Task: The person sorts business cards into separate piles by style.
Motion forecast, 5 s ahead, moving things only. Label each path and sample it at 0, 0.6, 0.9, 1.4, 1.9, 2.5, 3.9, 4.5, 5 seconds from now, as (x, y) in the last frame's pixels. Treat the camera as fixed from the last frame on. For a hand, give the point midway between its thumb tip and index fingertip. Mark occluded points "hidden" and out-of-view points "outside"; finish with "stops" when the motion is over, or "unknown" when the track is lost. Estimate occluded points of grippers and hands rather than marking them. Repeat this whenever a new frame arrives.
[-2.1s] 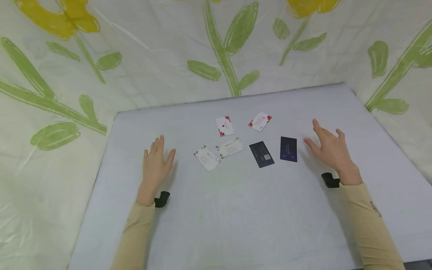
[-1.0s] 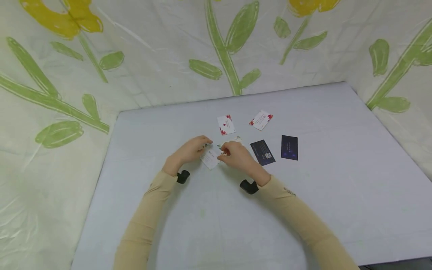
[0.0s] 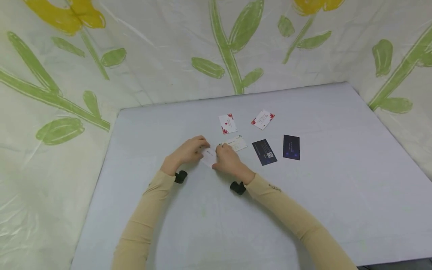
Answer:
white business card with green leaves: (209, 155) (199, 149) (198, 150) (199, 151) (200, 154) (200, 154) (200, 154) (200, 154) hidden
white business card with green leaves: (234, 145) (234, 145) (234, 145) (234, 145) (234, 145) (233, 142) (207, 143) (199, 148) (198, 150)
left hand: (203, 151) (188, 147) (188, 148) (190, 149) (194, 145) (223, 143) (194, 139) (188, 147) (189, 149)
right hand: (212, 161) (206, 144) (206, 144) (207, 148) (209, 140) (237, 140) (215, 138) (206, 144) (206, 146)

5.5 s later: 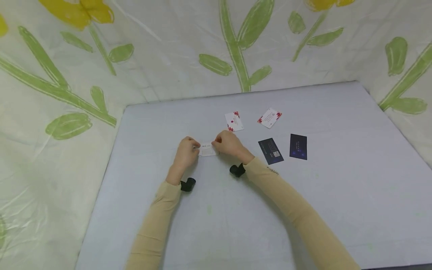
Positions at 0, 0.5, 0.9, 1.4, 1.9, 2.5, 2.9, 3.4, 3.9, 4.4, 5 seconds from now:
dark business card with QR code: (271, 151) (271, 151) (275, 153) (276, 153) (267, 153) (243, 145) (241, 145) (242, 145) (247, 147) stops
left hand: (197, 147) (248, 138) (269, 144) (268, 147) (256, 149) (229, 141) (228, 142) (229, 145) (245, 137) (285, 138) (299, 145)
right hand: (211, 143) (260, 128) (276, 153) (274, 159) (272, 153) (247, 140) (245, 140) (244, 143) (274, 126) (300, 150) (298, 151)

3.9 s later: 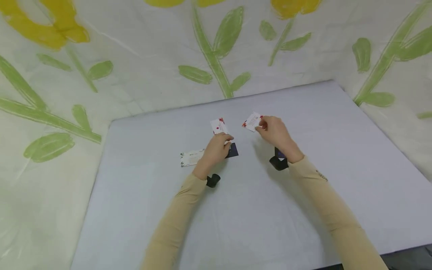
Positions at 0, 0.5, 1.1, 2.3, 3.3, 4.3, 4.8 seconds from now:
dark business card with purple pattern: (279, 152) (283, 146) (285, 148) (260, 144) (222, 149) stops
left hand: (229, 141) (268, 139) (281, 145) (250, 139) (210, 147) (213, 145) (214, 123)
right hand: (255, 129) (283, 149) (281, 150) (267, 141) (229, 143) (227, 144) (222, 130)

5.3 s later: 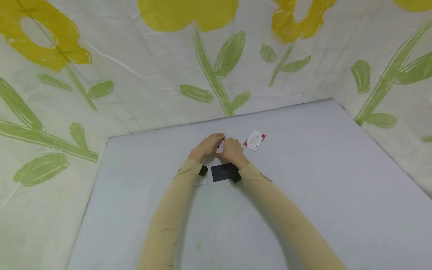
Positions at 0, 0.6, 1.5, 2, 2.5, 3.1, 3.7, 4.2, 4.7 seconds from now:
red floral business card with red dot: (221, 146) (222, 148) (254, 161) (256, 165) stops
left hand: (220, 143) (211, 144) (242, 158) (243, 163) (244, 165) (246, 145) (248, 145) (246, 143) (242, 141)
right hand: (219, 149) (226, 148) (261, 154) (262, 159) (260, 161) (259, 130) (254, 133) (256, 136) (260, 139)

